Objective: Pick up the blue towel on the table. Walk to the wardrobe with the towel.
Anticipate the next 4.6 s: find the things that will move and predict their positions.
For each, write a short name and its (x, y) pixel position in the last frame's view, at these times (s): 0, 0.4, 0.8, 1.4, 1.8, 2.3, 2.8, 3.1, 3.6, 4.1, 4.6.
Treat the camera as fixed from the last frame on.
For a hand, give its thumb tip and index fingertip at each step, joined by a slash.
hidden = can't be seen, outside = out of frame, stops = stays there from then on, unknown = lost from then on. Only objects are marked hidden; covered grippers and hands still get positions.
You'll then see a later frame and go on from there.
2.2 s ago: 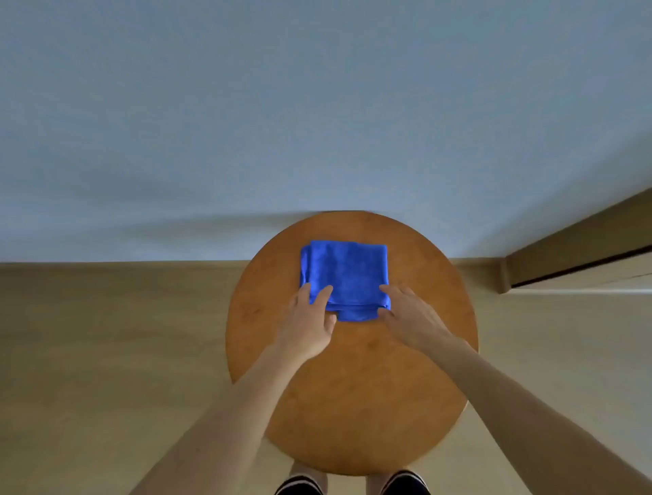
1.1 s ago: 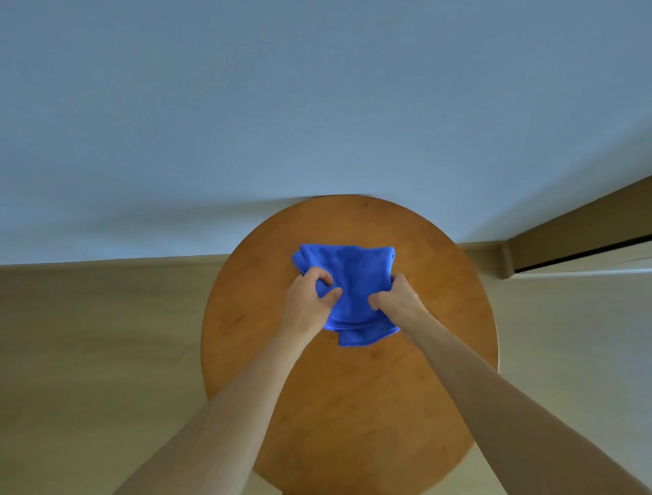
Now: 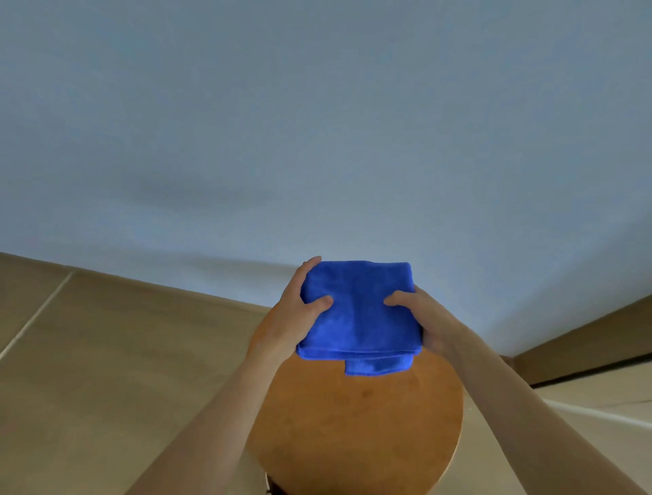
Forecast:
blue towel: (360, 312) (279, 322) (113, 387) outside outside outside outside outside outside outside outside
left hand: (332, 298)/(320, 257) (239, 315)/(236, 292) (46, 395)/(27, 374) outside outside outside outside outside outside outside outside
right hand: (382, 301)/(376, 286) (300, 300)/(297, 283) (134, 353)/(135, 336) outside outside outside outside outside outside outside outside

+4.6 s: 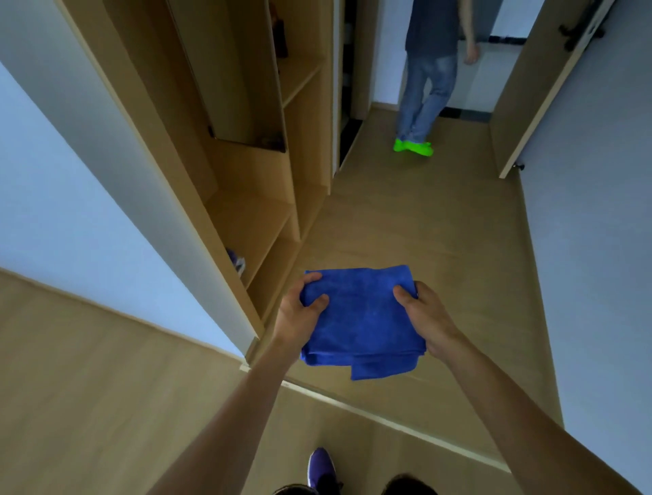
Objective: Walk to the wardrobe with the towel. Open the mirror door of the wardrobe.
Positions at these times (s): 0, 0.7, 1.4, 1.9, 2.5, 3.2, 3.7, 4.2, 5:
blue towel: (363, 318) (362, 200) (354, 139) (321, 123) (317, 107) (300, 86) (286, 92) (303, 79) (336, 75)
framed mirror door: (229, 61) (229, 61) (229, 61) (229, 61) (229, 61) (229, 61) outside outside outside
left hand: (324, 294)/(322, 274) (330, 190)/(325, 177) (327, 132)/(322, 123) (294, 117)/(289, 108) (301, 93)/(287, 87) (275, 84)/(274, 64) (267, 80)/(257, 67) (283, 63)/(274, 49) (318, 58)/(309, 40)
right hand: (395, 284)/(392, 291) (377, 176)/(377, 181) (366, 122)/(364, 124) (327, 104)/(324, 104) (311, 92)/(305, 92) (290, 58)/(283, 60) (272, 32)/(264, 24) (274, 32)/(266, 31) (307, 32)/(299, 33)

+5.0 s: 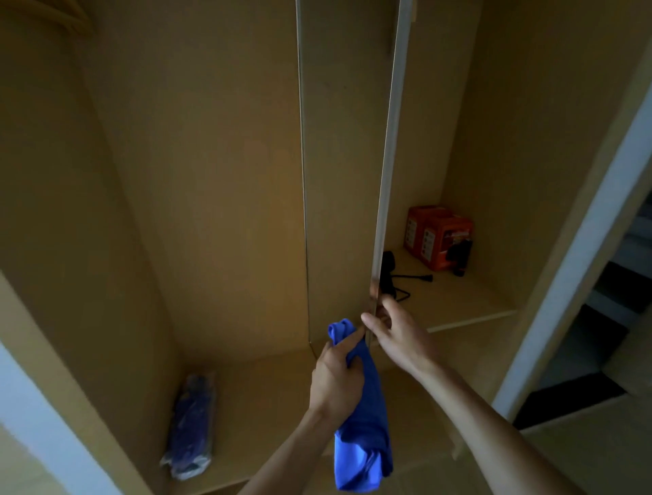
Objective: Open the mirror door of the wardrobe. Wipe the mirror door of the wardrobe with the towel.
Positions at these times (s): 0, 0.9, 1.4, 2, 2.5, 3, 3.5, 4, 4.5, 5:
blue towel: (364, 406) (439, 436) (445, 415) (432, 387) (420, 388) (429, 373) (433, 353) (430, 331) (435, 298) (469, 289)
framed mirror door: (346, 168) (370, 186) (372, 189) (368, 169) (364, 174) (370, 171) (399, 179) stops
left hand: (352, 356)/(361, 320) (413, 377)/(426, 337) (423, 365)/(426, 327) (411, 348)/(418, 312) (399, 350)/(407, 317) (402, 337)/(410, 303) (402, 320)/(404, 276) (398, 290)/(367, 247) (403, 273)/(381, 259) (400, 251)/(400, 244)
right hand: (364, 310)/(372, 297) (419, 324)/(415, 322) (436, 310)/(430, 304) (439, 299)/(435, 298) (439, 286)/(433, 291) (434, 281)/(440, 301) (430, 299)/(445, 317) (456, 307)/(437, 296) (482, 242)/(450, 238) (510, 227)/(490, 220)

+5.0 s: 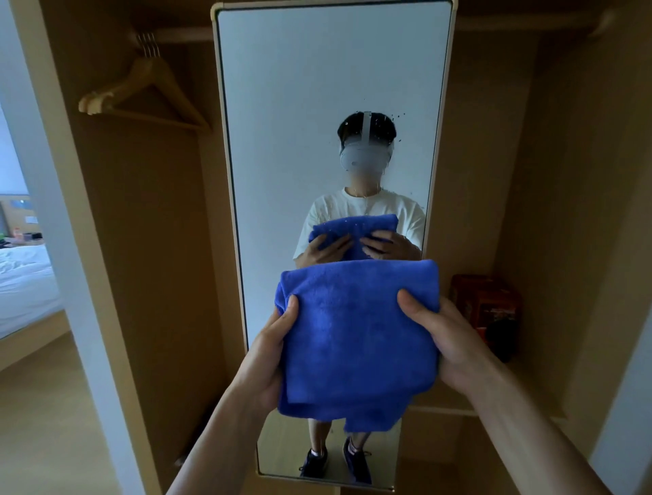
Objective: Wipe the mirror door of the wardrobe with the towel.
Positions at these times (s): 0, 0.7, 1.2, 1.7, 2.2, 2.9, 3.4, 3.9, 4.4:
blue towel: (358, 340) (369, 300) (361, 299) (334, 276) (289, 222) (254, 72) (256, 15) (270, 106) (261, 84)
left hand: (303, 295)/(318, 291) (346, 271)/(355, 274) (351, 268)/(356, 273) (322, 241)/(306, 221) (270, 161)/(282, 169) (215, 83)/(200, 66) (220, 93)/(220, 55) (212, 93)/(223, 67) (211, 100)/(228, 80)
right hand: (393, 289)/(382, 282) (375, 264)/(370, 248) (363, 255)/(363, 239) (326, 248)/(325, 240) (274, 191)/(281, 180) (256, 74)/(254, 65) (247, 13)/outside (264, 121)/(237, 94) (248, 101)/(226, 82)

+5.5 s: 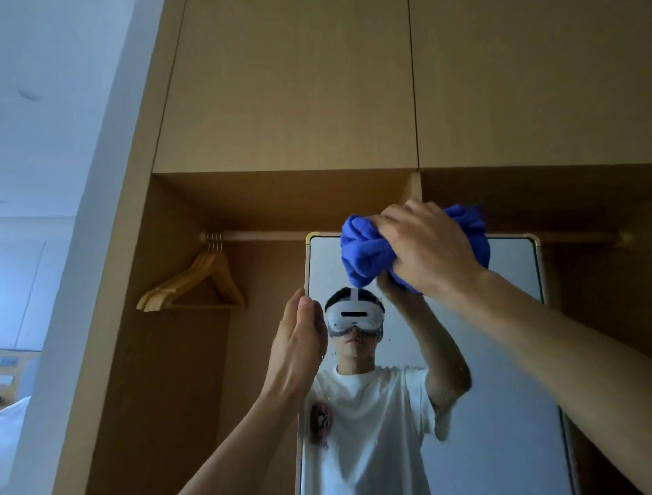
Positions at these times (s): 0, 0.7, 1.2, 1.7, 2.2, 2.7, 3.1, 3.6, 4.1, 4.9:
blue towel: (402, 248) (441, 250) (426, 346) (407, 355) (419, 309) (406, 268) (411, 333) (456, 349) (480, 265) (490, 296)
left hand: (308, 297)/(326, 297) (326, 314)/(302, 290) (338, 325)/(304, 296) (330, 326)/(305, 296) (325, 328)/(304, 296) (311, 319)/(307, 297) (318, 320)/(307, 298) (344, 326)/(305, 299) (370, 275)/(355, 244) (396, 260)/(404, 237)
right hand: (393, 242)/(372, 224) (433, 249)/(414, 231) (427, 359)/(397, 342) (396, 366)/(374, 359) (411, 320)/(393, 308) (392, 273)/(377, 258) (401, 337)/(377, 326) (449, 354)/(425, 347) (468, 260)/(450, 245) (479, 306)/(469, 293)

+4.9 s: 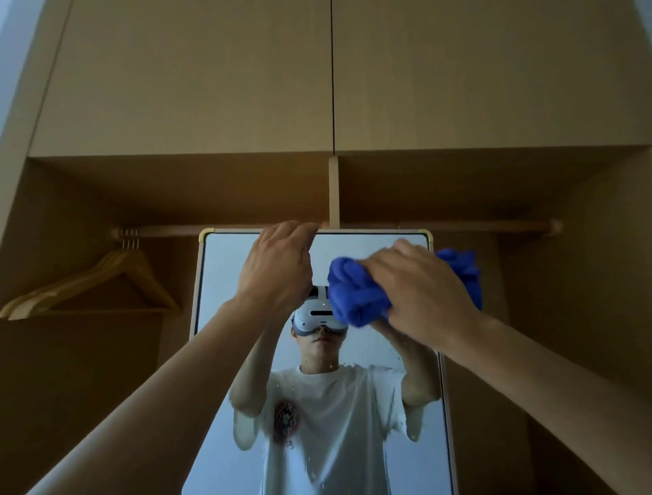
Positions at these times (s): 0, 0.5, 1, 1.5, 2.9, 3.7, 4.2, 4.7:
blue towel: (392, 288) (410, 245) (408, 347) (392, 388) (437, 348) (432, 326) (420, 297) (396, 253)
left hand: (301, 251)/(312, 226) (308, 252)/(314, 223) (307, 249)/(317, 221) (308, 251)/(318, 221) (311, 248)/(320, 223) (315, 257)/(319, 229) (309, 261)/(319, 227) (309, 258)/(319, 228)
right hand: (382, 300)/(369, 285) (409, 239)/(403, 231) (396, 356)/(377, 337) (379, 399)/(355, 387) (428, 364)/(405, 344) (428, 349)/(416, 324) (417, 306)/(406, 295) (390, 249)/(382, 239)

